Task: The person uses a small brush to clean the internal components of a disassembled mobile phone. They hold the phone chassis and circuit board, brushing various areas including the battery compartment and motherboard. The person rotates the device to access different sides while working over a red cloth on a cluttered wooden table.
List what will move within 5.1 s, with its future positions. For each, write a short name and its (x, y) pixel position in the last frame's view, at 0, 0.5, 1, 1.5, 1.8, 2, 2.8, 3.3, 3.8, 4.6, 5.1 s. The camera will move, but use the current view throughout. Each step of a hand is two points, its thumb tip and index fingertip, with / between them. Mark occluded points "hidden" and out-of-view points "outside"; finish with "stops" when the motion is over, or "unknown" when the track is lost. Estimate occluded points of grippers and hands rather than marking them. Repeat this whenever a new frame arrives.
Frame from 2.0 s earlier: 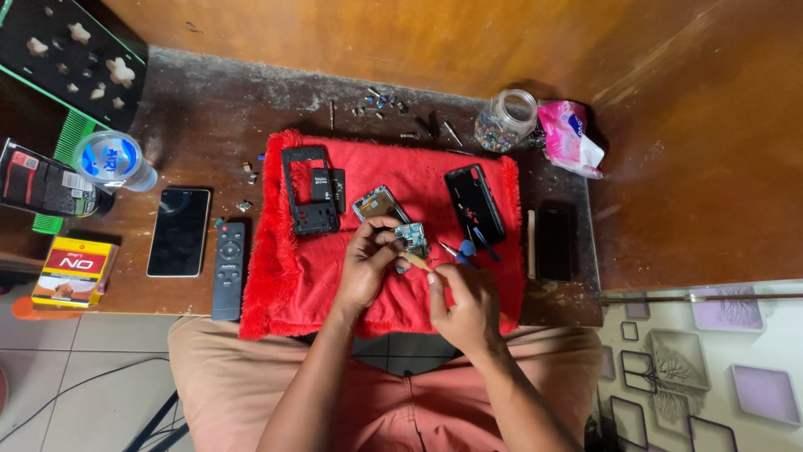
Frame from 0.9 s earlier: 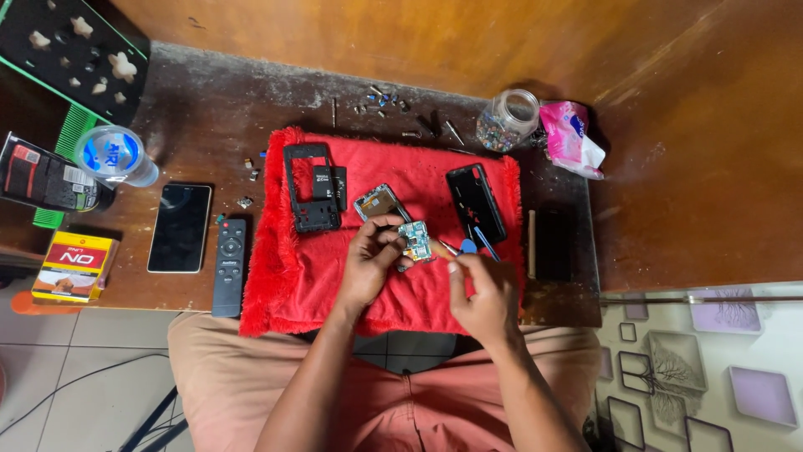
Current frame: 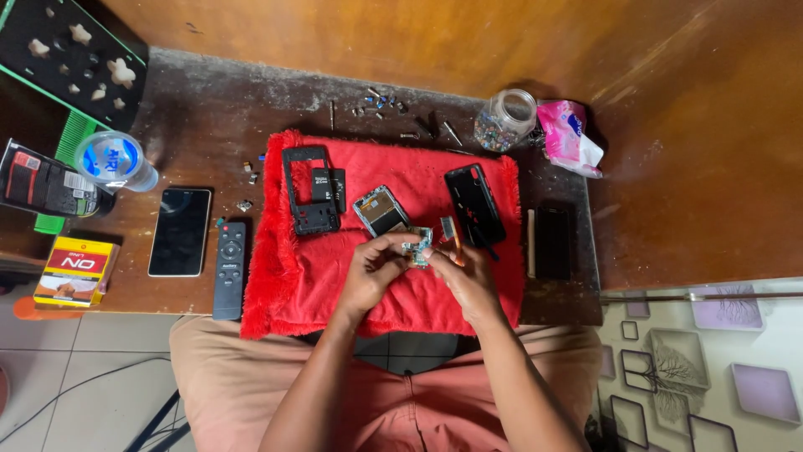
orange toothbrush: (458, 251) (460, 252) (449, 247) (439, 239) (425, 240) (434, 237) (410, 242) (428, 239) (437, 240) (435, 241) (436, 248)
small phone circuit board: (418, 246) (420, 251) (401, 239) (403, 236) (401, 238) (401, 233) (399, 233) (400, 235) (401, 234) (400, 232) (397, 227)
left hand: (409, 263)/(417, 235) (427, 257)/(429, 241) (407, 238)/(408, 229) (409, 246)/(409, 218) (403, 246)/(404, 220) (399, 243)/(403, 219) (399, 237)/(406, 226) (391, 241)/(403, 206) (393, 244)/(403, 209) (390, 239)/(399, 210) (385, 231)/(396, 205)
right hand: (423, 254)/(429, 258) (431, 247)/(438, 257) (449, 253)/(446, 249) (439, 241)/(436, 242) (428, 246)/(424, 245) (438, 242)/(433, 242) (414, 247)/(410, 246) (431, 245)/(427, 243) (437, 245)/(435, 243) stops

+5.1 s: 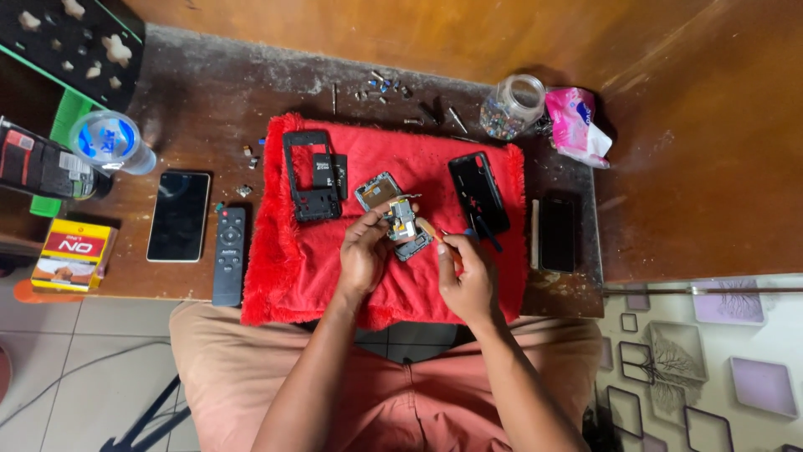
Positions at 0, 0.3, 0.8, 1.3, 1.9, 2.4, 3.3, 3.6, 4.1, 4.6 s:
orange toothbrush: (439, 241) (431, 247) (426, 245) (433, 229) (427, 225) (425, 242) (411, 246) (402, 248) (408, 236) (397, 243)
left hand: (388, 224)/(399, 197) (388, 226)/(399, 199) (383, 221)/(391, 195) (385, 222)/(396, 200) (385, 223)/(394, 202) (387, 221)/(396, 198) (342, 203)/(397, 191) (335, 205)/(398, 192) (331, 209)/(401, 194) (332, 213)/(401, 195)
right hand: (440, 245)/(439, 242) (435, 255)/(433, 255) (430, 253)/(425, 252) (435, 236)/(432, 236) (429, 230)/(426, 229) (428, 247)/(426, 246) (416, 250)/(412, 249) (408, 252)/(405, 252) (413, 241)/(409, 241) (404, 251)/(400, 253)

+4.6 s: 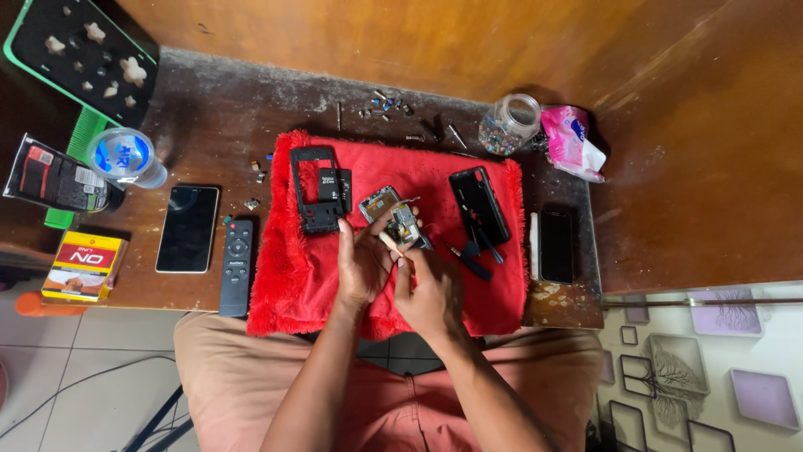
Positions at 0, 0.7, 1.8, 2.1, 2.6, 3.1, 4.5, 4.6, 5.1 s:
orange toothbrush: (398, 251) (401, 250) (400, 259) (398, 252) (410, 256) (415, 260) (417, 268) (426, 265) (430, 259)
left hand: (334, 221)/(401, 205) (336, 222)/(401, 206) (333, 221)/(403, 203) (334, 224)/(401, 206) (355, 214)/(399, 197) (377, 225)/(395, 207) (389, 234)/(393, 215) stops
right hand: (404, 259)/(400, 260) (406, 258)/(403, 258) (407, 265)/(402, 266) (402, 260)/(399, 259) (418, 266)/(414, 266) (421, 268)/(419, 266) (421, 274)/(420, 273) (430, 272)/(427, 271) (433, 265)/(430, 263)

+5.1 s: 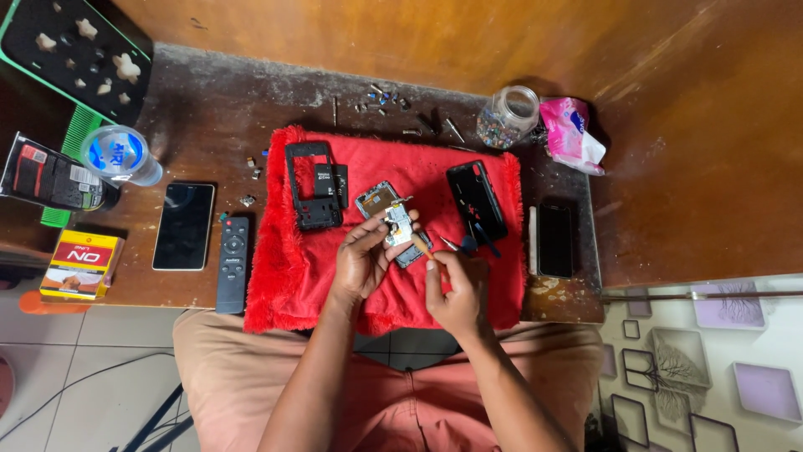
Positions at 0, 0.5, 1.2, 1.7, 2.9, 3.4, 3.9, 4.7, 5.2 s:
orange toothbrush: (429, 255) (413, 268) (418, 256) (396, 277) (439, 241) (431, 245) (447, 243) (440, 228) (468, 253)
small phone circuit board: (398, 225) (398, 223) (394, 222) (395, 225) (399, 226) (400, 226) (391, 215) (372, 232) (363, 250)
silver phone chassis: (379, 203) (379, 203) (379, 203) (379, 203) (379, 203) (379, 203) (379, 203) (390, 220) (405, 223)
left hand: (389, 226)/(397, 208) (388, 223)/(397, 203) (384, 228)/(393, 196) (379, 226)/(394, 199) (385, 232)/(395, 207) (386, 233)/(394, 211) (398, 236)/(379, 197) (393, 254)/(352, 207) (406, 247)/(371, 222)
right hand: (432, 261)/(429, 259) (418, 273)/(417, 272) (421, 263)/(420, 259) (402, 281)/(400, 279) (446, 249)/(439, 247) (433, 251)/(429, 249) (443, 250)/(444, 250) (408, 244)/(422, 231) (421, 252)/(440, 239)

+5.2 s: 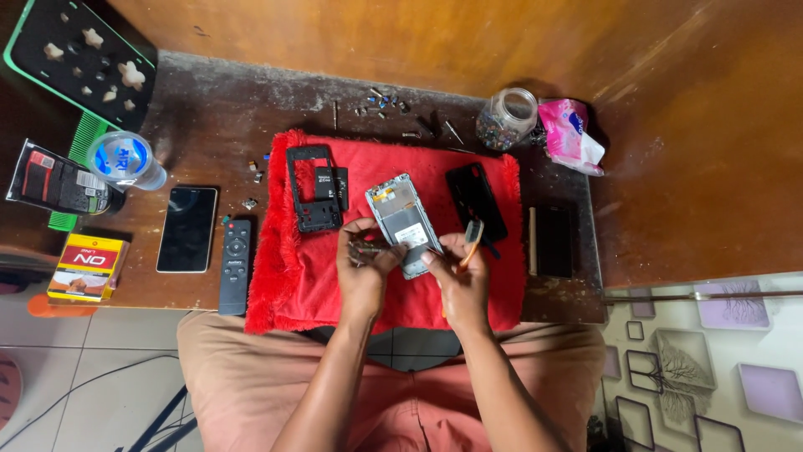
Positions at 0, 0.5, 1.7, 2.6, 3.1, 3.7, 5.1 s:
orange toothbrush: (469, 254) (474, 251) (426, 218) (427, 225) (433, 239) (432, 260) (432, 279)
small phone circuit board: (365, 251) (363, 240) (372, 238) (382, 242) stops
left hand: (407, 248)/(372, 223) (403, 228)/(392, 211) (404, 228)/(401, 204) (389, 223)/(392, 203) (394, 222)/(398, 206) (395, 220)/(399, 204) (386, 214)/(393, 200)
right hand: (422, 253)/(441, 241) (429, 249)/(447, 235) (432, 224)/(426, 220) (435, 230)/(433, 227) (439, 243)/(438, 246) (441, 263)/(443, 263) (440, 283)/(438, 283)

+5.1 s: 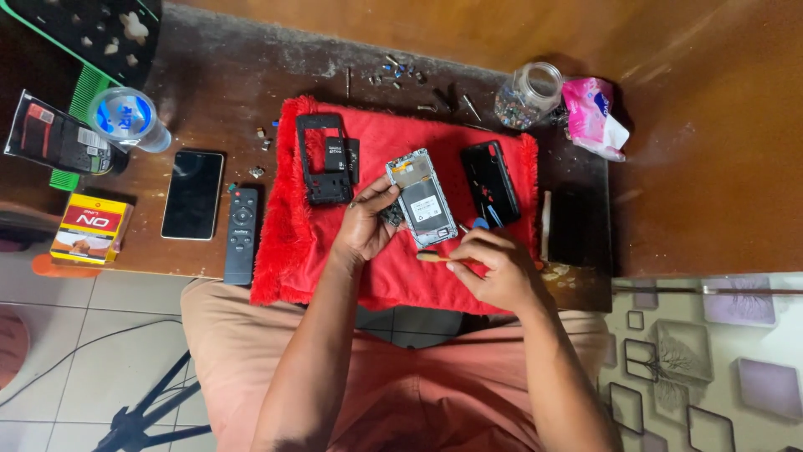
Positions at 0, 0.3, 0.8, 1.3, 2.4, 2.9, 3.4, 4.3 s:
orange toothbrush: (444, 259) (437, 265) (454, 245) (448, 254) (452, 259) (469, 251) (472, 227) (464, 218)
right hand: (452, 263)/(451, 263) (444, 268)/(444, 267) (458, 250)/(457, 249) (452, 257)/(451, 257) (452, 262)/(451, 261) (468, 254)/(469, 252) (472, 230)/(475, 227) (464, 221)/(466, 216)

